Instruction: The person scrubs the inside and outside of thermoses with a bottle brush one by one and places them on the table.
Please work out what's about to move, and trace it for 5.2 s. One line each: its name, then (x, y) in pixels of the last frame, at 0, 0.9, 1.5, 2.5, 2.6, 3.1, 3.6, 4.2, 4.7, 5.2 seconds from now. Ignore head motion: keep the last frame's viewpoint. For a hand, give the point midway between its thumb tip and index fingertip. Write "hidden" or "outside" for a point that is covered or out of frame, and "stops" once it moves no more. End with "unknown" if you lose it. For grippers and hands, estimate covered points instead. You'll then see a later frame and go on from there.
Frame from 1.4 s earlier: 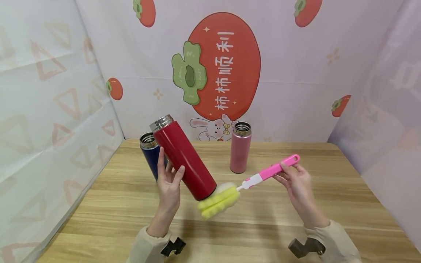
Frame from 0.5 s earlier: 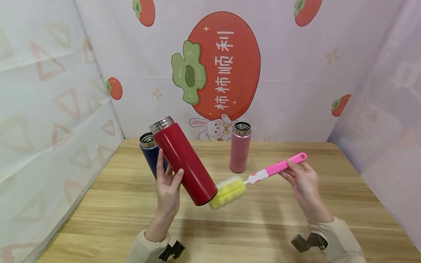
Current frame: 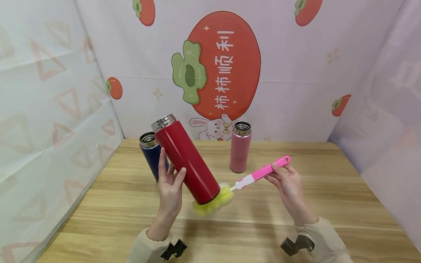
bottle brush with pink handle and yellow sponge: (244, 183) (254, 185) (259, 183) (280, 183) (283, 183) (289, 183) (290, 183) (292, 185) (293, 186) (299, 185)
left hand: (172, 158) (173, 162) (173, 164) (185, 160) (185, 158) (187, 155) (188, 157) (187, 164) (184, 164) (182, 171)
right hand: (275, 164) (286, 167) (291, 166) (319, 169) (323, 169) (329, 170) (330, 170) (332, 172) (334, 173) (341, 173)

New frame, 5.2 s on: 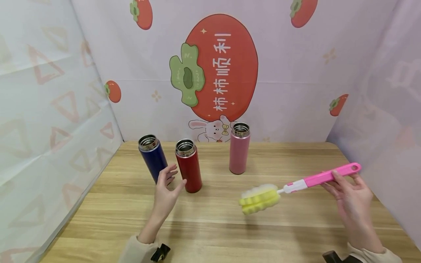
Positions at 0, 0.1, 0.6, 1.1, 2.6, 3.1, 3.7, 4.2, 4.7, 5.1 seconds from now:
pink thermos: (239, 149) (239, 149) (239, 149) (239, 149) (237, 154) (232, 169) (226, 190) (223, 198) stops
bottle brush with pink handle and yellow sponge: (298, 186) (299, 186) (305, 186) (309, 186) (309, 186) (309, 182) (309, 169) (306, 152) (286, 141) (266, 130)
left hand: (181, 173) (186, 175) (219, 170) (232, 150) (237, 148) (232, 164) (226, 186) (223, 194) stops
right hand: (340, 172) (341, 172) (348, 173) (352, 173) (353, 173) (353, 168) (356, 154) (353, 134) (333, 117) (305, 88)

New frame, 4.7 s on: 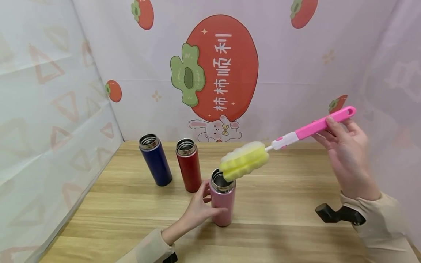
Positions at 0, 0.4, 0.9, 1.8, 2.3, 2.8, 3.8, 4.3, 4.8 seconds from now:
pink thermos: (223, 199) (223, 200) (222, 201) (223, 200) (223, 199) (224, 198) (209, 198) (204, 201) (198, 203)
bottle brush with pink handle and yellow sponge: (286, 140) (266, 129) (233, 133) (223, 160) (225, 180) (228, 182) (238, 184) (250, 184) (257, 181)
left hand: (222, 195) (222, 195) (222, 195) (222, 195) (222, 195) (222, 194) (215, 200) (211, 203) (206, 204)
right hand: (332, 117) (305, 88) (241, 78) (217, 124) (220, 154) (231, 157) (270, 167) (291, 166) (301, 163)

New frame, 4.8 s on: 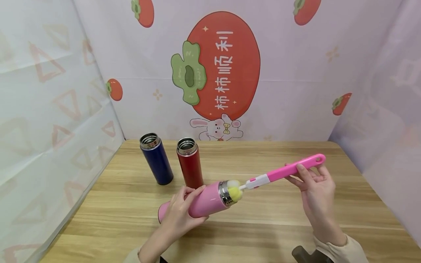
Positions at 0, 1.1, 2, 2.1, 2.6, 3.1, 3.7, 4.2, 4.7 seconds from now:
pink thermos: (199, 203) (207, 199) (206, 199) (205, 199) (201, 201) (199, 202) (200, 201) (207, 200) (207, 200)
bottle brush with pink handle and yellow sponge: (259, 181) (244, 185) (243, 185) (245, 184) (256, 182) (262, 180) (254, 183) (242, 188) (242, 188)
left hand: (207, 204) (216, 200) (214, 201) (213, 201) (210, 202) (209, 204) (210, 202) (216, 202) (216, 202)
right hand: (303, 163) (275, 175) (280, 172) (283, 170) (299, 165) (306, 164) (295, 168) (269, 179) (271, 179)

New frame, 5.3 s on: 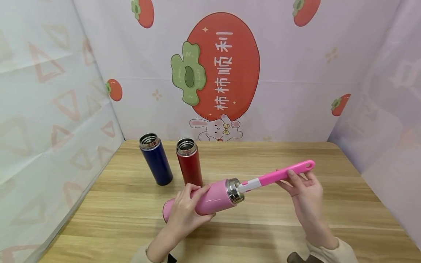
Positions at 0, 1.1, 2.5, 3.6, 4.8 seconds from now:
bottle brush with pink handle and yellow sponge: (251, 185) (264, 180) (245, 182) (263, 179) (276, 177)
left hand: (213, 203) (211, 203) (218, 195) (211, 199) (208, 200)
right hand: (293, 171) (307, 165) (272, 175) (306, 165) (320, 165)

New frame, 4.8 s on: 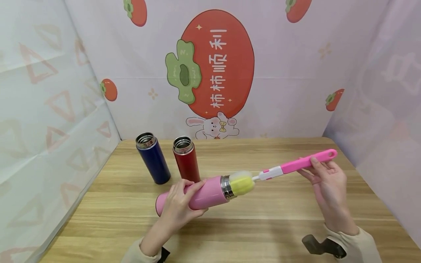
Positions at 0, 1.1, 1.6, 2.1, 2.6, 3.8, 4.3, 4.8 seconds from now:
bottle brush with pink handle and yellow sponge: (272, 172) (293, 162) (276, 160) (273, 155) (275, 158) (279, 175) (279, 163) (278, 157)
right hand: (315, 159) (338, 151) (317, 147) (315, 145) (317, 146) (317, 155) (319, 148) (320, 144)

